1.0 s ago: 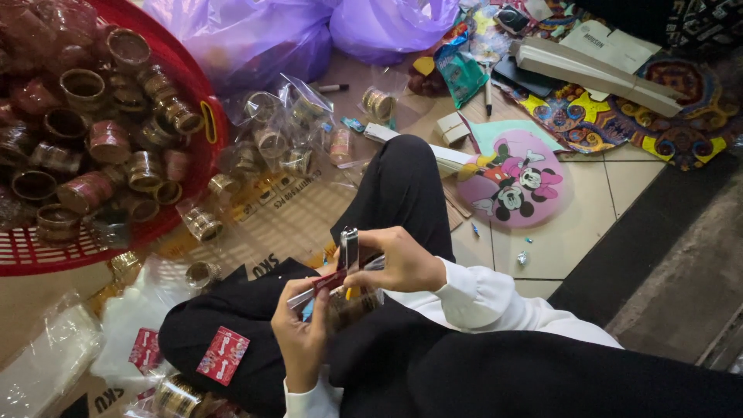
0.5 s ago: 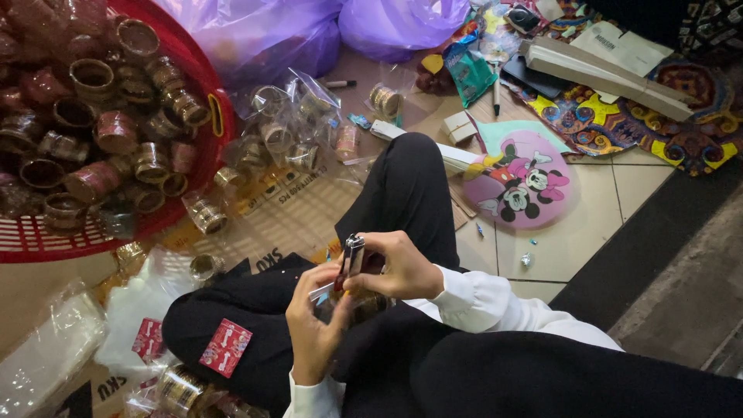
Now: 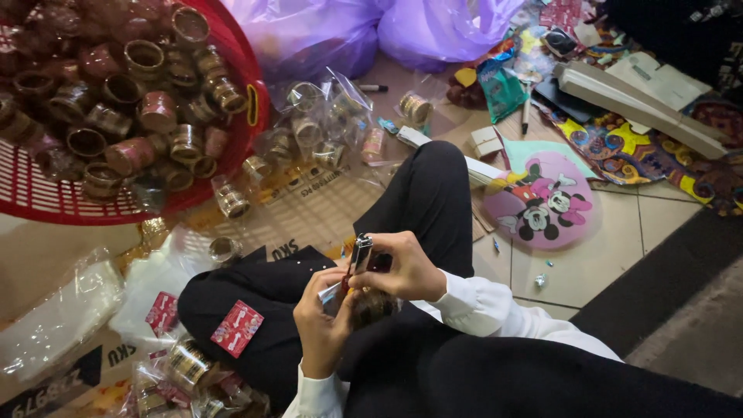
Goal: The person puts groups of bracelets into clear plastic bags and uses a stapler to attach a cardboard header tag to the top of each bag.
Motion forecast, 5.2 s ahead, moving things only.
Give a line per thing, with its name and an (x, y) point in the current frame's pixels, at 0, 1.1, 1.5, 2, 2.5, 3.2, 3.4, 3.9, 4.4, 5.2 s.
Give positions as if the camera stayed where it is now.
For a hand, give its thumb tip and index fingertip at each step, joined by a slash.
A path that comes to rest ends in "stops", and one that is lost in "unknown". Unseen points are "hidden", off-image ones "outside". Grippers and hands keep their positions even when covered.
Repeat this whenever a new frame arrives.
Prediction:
small metal stapler: (360, 254) (314, 242) (317, 251) (333, 248) stops
bag of gold bracelets with red header tag: (363, 303) outside outside outside outside hidden hidden hidden hidden hidden
clear bag of pink and gold bracelets: (373, 143) (373, 143) (373, 143) (367, 148) (367, 142) (307, 285) (295, 291) (300, 292) (315, 296) (329, 308)
left hand: (356, 286)/(351, 280) outside outside outside (196, 330)/(201, 331) (267, 293)/(304, 258) (248, 317)/(283, 266) (268, 317)/(287, 273) (286, 314)/(305, 270) (295, 329)/(300, 272)
right hand: (347, 283)/(356, 271) (326, 244)/(321, 242) (331, 245)/(327, 241) (354, 156)/(345, 150) (357, 163)/(359, 160) (310, 276)/(320, 284) (320, 318)/(314, 273) (330, 328)/(335, 316) (339, 345)/(309, 281) (352, 311)/(319, 272)

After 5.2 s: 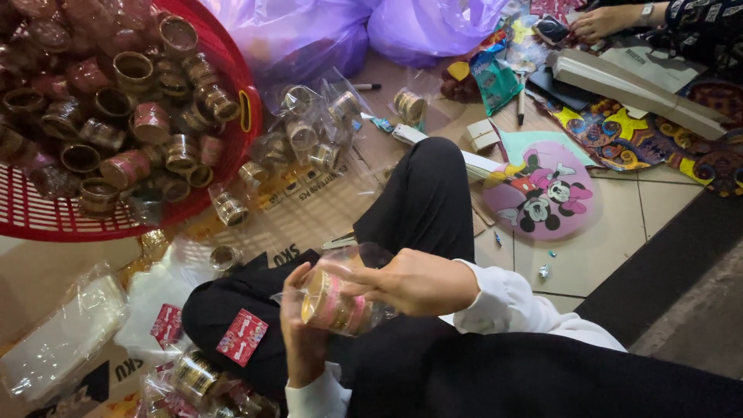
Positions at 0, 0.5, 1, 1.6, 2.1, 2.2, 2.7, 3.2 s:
clear bag of pink and gold bracelets: (337, 302) (361, 321) (373, 338) (338, 291) (347, 289) (342, 288) (346, 287) (359, 283)
left hand: (307, 322)/(308, 266) (334, 303)/(336, 311) (353, 316)/(365, 314) (297, 305)/(298, 304) (313, 297)/(324, 288) (302, 296)/(313, 287) (306, 296)/(313, 287) (335, 289)/(332, 272)
right hand: (364, 300)/(328, 262) (401, 306)/(331, 298) (408, 318)/(335, 325) (357, 258)/(340, 239) (360, 253)/(353, 256) (357, 251)/(352, 249) (357, 244)/(356, 243) (371, 236)/(375, 235)

